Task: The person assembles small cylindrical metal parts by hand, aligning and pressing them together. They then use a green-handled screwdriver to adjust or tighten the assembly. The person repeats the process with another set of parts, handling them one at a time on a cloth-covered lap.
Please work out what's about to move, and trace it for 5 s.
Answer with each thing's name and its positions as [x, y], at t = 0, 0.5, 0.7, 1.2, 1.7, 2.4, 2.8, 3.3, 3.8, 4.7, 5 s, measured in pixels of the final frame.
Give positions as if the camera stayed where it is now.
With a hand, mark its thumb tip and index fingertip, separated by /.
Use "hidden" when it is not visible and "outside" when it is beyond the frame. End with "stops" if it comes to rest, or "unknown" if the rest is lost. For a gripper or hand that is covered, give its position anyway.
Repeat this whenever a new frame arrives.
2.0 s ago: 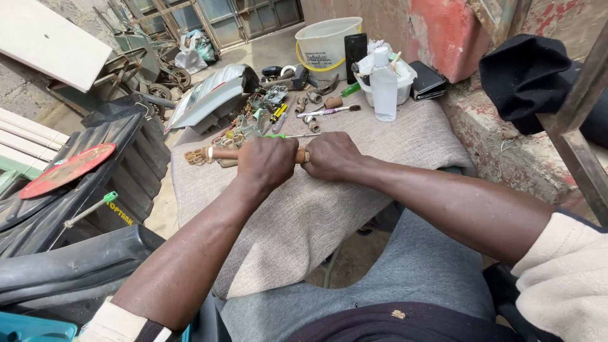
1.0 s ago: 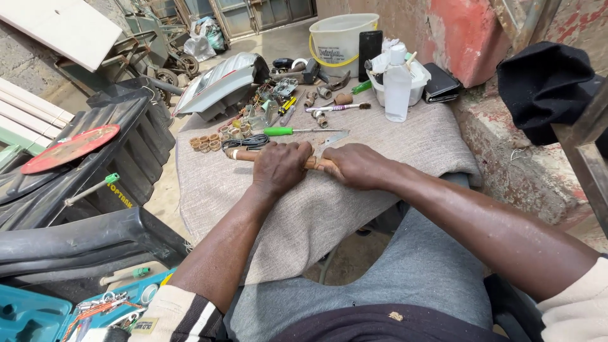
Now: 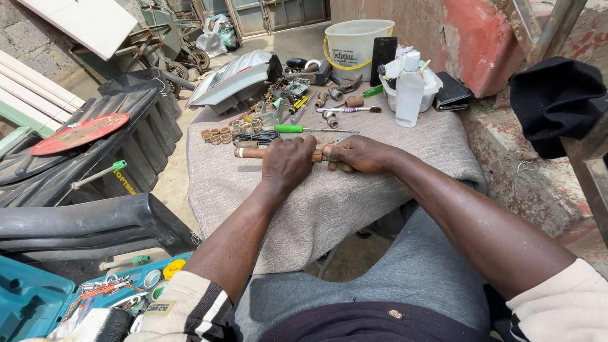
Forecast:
short grey threaded metal fitting: [328, 156] [329, 161] [329, 164] [327, 158] [324, 152] [322, 151] [320, 151] [321, 153] [322, 153] [357, 126] [358, 126]
right hand: [322, 147]/[330, 170] [324, 163]/[346, 165] [326, 161]/[342, 170] [329, 157]/[346, 164] [322, 151]/[325, 160] [327, 143]/[327, 138] [323, 144]/[327, 139] [327, 142]/[325, 146] [330, 149]/[328, 142] [363, 125]/[360, 124] [365, 125]/[361, 123]

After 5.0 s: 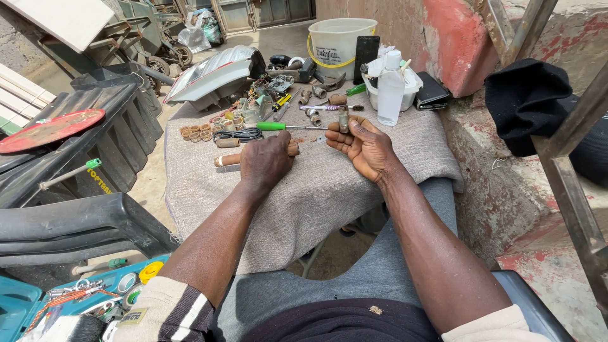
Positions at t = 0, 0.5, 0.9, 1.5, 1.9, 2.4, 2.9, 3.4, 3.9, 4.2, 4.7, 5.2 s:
short grey threaded metal fitting: [344, 121] [345, 119] [345, 119] [340, 125] [340, 126] [305, 111] [251, 103] [246, 118] stops
small rusty fitting with whitish threads: [315, 119] [315, 119] [315, 119] [315, 119] [315, 119] [315, 119] [315, 119] [315, 119] [315, 119] [315, 119] [329, 119] [312, 143]
right hand: [351, 120]/[347, 118] [353, 120]/[347, 118] [353, 120]/[347, 118] [346, 125]/[341, 117] [340, 132]/[338, 117] [301, 122]/[304, 108] [253, 118]/[253, 109] [246, 126]/[256, 126] [319, 77]/[318, 82] [325, 99]/[327, 103] [330, 114]/[328, 112] [313, 147]/[311, 135]

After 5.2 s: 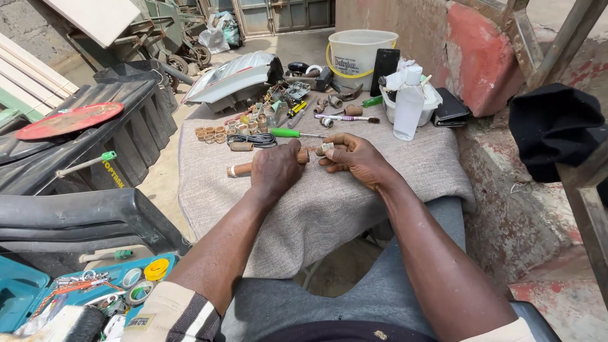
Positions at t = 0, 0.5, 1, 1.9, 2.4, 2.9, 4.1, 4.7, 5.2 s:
left hand: [296, 163]/[294, 159] [297, 157]/[293, 155] [305, 154]/[298, 151] [307, 158]/[304, 153] [303, 161]/[298, 154] stops

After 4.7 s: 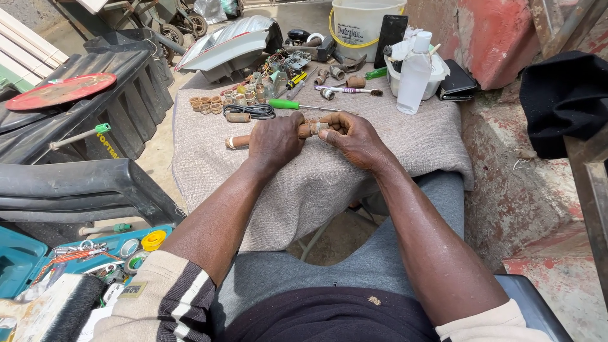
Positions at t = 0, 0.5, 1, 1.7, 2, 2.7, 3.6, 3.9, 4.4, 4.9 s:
small rusty fitting with whitish threads: [319, 128] [320, 128] [343, 108] [350, 106] [340, 109] [323, 109] [305, 110] [299, 112] [295, 111] [303, 119]
green-handled screwdriver: [305, 106] [305, 106] [305, 106] [305, 106] [305, 106] [305, 106] [331, 65] [366, 83] [372, 64] [386, 84]
left hand: [300, 133]/[297, 127] [301, 133]/[297, 127] [309, 135]/[299, 127] [306, 120]/[300, 119] [304, 121]/[302, 122] [331, 122]/[325, 100] [307, 123]/[302, 99] [303, 124]/[302, 99] [293, 119]/[304, 99] [301, 125]/[315, 107]
right hand: [320, 132]/[320, 121] [320, 134]/[321, 120] [345, 115]/[350, 102] [349, 114]/[356, 102] [342, 116]/[346, 107] [326, 109]/[327, 110] [354, 83]/[354, 82] [364, 97]/[357, 113] [368, 85]/[358, 100] [345, 92]/[352, 99]

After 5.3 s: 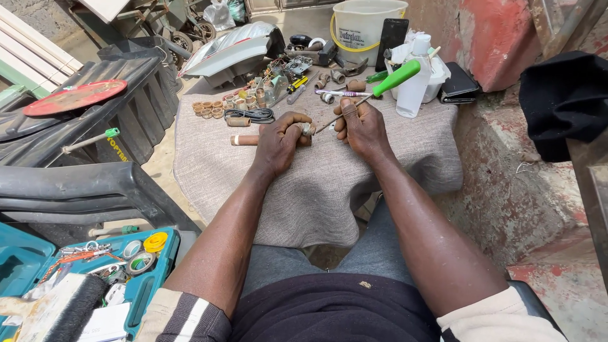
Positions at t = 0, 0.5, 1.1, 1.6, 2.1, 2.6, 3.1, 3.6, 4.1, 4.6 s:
small rusty fitting with whitish threads: [306, 129] [308, 149] stops
green-handled screwdriver: [367, 98] [354, 89] [349, 90] [346, 87] [348, 93] [339, 95] [340, 98] [334, 96] [321, 100] [329, 96]
left hand: [302, 129]/[314, 121] [305, 152]/[318, 143] [307, 152]/[309, 141] stops
right hand: [343, 99]/[335, 111] [334, 99]/[336, 120] [327, 103]/[322, 126] [321, 103]/[320, 125] [322, 105]/[320, 126] [315, 106]/[321, 124] [319, 107]/[321, 123] [313, 111]/[318, 122] [303, 116]/[313, 130] [309, 111]/[315, 126]

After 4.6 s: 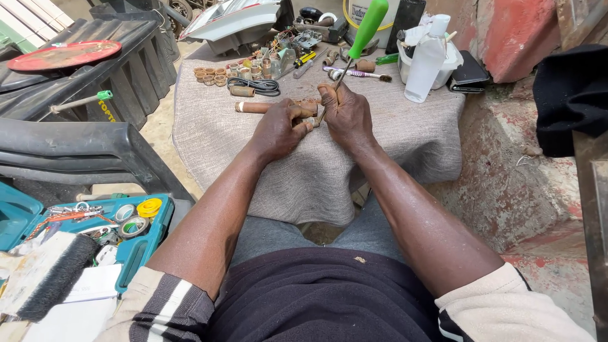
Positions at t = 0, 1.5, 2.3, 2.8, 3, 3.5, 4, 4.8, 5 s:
green-handled screwdriver: [348, 65] [351, 70] [361, 69] [360, 71] [360, 72] [358, 59] [366, 60] stops
right hand: [321, 83]/[324, 100] [322, 84]/[328, 101] [329, 82]/[327, 102] [329, 86]/[326, 104] [329, 86]/[326, 104] [331, 84]/[329, 107] [338, 78]/[330, 101] stops

